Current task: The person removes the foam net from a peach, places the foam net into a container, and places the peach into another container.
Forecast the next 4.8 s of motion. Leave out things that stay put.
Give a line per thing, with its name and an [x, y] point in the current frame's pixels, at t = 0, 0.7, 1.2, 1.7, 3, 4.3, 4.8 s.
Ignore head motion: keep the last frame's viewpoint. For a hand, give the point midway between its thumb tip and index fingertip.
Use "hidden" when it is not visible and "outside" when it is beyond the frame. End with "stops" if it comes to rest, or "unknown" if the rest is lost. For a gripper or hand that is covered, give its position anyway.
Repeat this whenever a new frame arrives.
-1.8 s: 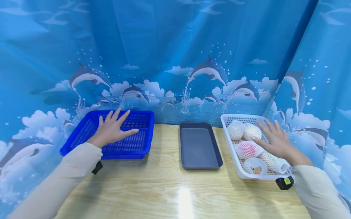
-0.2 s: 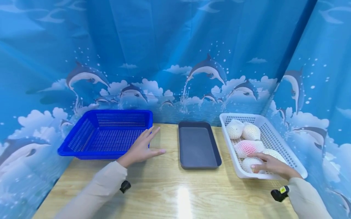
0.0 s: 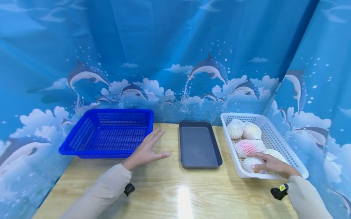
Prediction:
pale yellow peach: [253, 165] [253, 165] [255, 164] [257, 155] [198, 156] [164, 170] [163, 171]
white foam net: [253, 165] [253, 165] [255, 164] [257, 155] [198, 156] [164, 171] [163, 172]
left hand: [166, 142] [174, 154] [173, 155] unknown
right hand: [249, 161] [249, 163] [252, 161] [254, 151] [197, 154] [161, 170] [163, 169]

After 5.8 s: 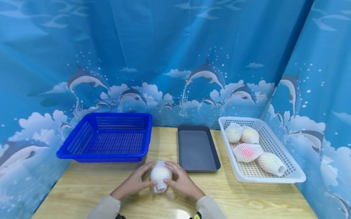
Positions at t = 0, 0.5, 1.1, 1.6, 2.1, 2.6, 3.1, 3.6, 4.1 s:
left hand: [155, 172] [151, 171] [135, 170] [133, 170] [135, 170] [144, 171] [150, 173] stops
right hand: [164, 171] [178, 165] [198, 164] [202, 166] [198, 166] [176, 168] [162, 171] [154, 174] [157, 173]

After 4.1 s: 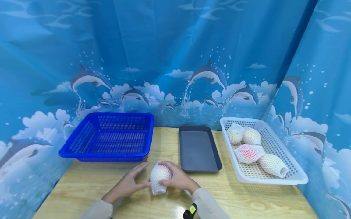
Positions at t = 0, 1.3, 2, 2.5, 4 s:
pale yellow peach: [160, 175] [185, 152] [185, 151] [184, 153] [177, 155]
white foam net: [160, 178] [183, 152] [183, 152] [182, 153] [176, 156]
left hand: [150, 173] [163, 163] [171, 162] [170, 156] [170, 159]
right hand: [158, 173] [186, 148] [187, 147] [184, 149] [184, 155]

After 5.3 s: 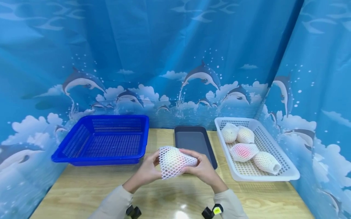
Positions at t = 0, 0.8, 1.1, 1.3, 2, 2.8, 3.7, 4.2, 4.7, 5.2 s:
pale yellow peach: [172, 160] [170, 158] [169, 158] [165, 157] [151, 151] [129, 139] [128, 132] [133, 133] [134, 138] [134, 140]
white foam net: [175, 162] [172, 159] [173, 158] [176, 157] [193, 154] [198, 152] [192, 155] stops
left hand: [169, 163] [165, 159] [163, 158] [162, 156] [149, 150] [126, 137] [126, 130] [129, 132] [132, 137] [132, 139]
right hand: [180, 160] [181, 157] [183, 157] [187, 156] [203, 152] [207, 149] [200, 153] stops

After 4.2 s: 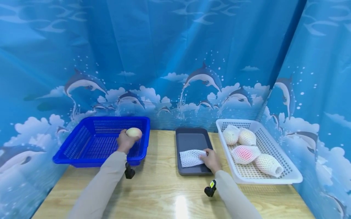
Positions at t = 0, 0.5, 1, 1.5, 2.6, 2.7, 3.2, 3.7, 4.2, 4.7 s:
pale yellow peach: [134, 134] [136, 139] [136, 141] stops
left hand: [131, 134] [133, 138] [133, 140] [133, 140] [133, 140] [133, 140] [131, 138] [134, 135] [138, 134] [149, 139]
right hand: [201, 155] [199, 155] [200, 155] [200, 154] [200, 150] [201, 150] [206, 145] [215, 143] [229, 142] [239, 142]

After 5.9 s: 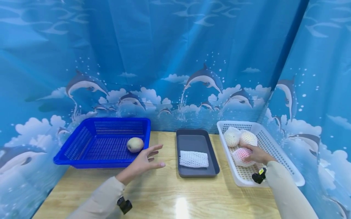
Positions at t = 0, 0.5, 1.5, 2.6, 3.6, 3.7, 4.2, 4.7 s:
pink peach in foam net: [244, 157] [244, 158] [243, 153] [245, 148] [213, 157] [209, 159] [189, 167] [172, 173]
right hand: [243, 154] [244, 156] [244, 151] [243, 146] [212, 155] [208, 157] [189, 165] [172, 172]

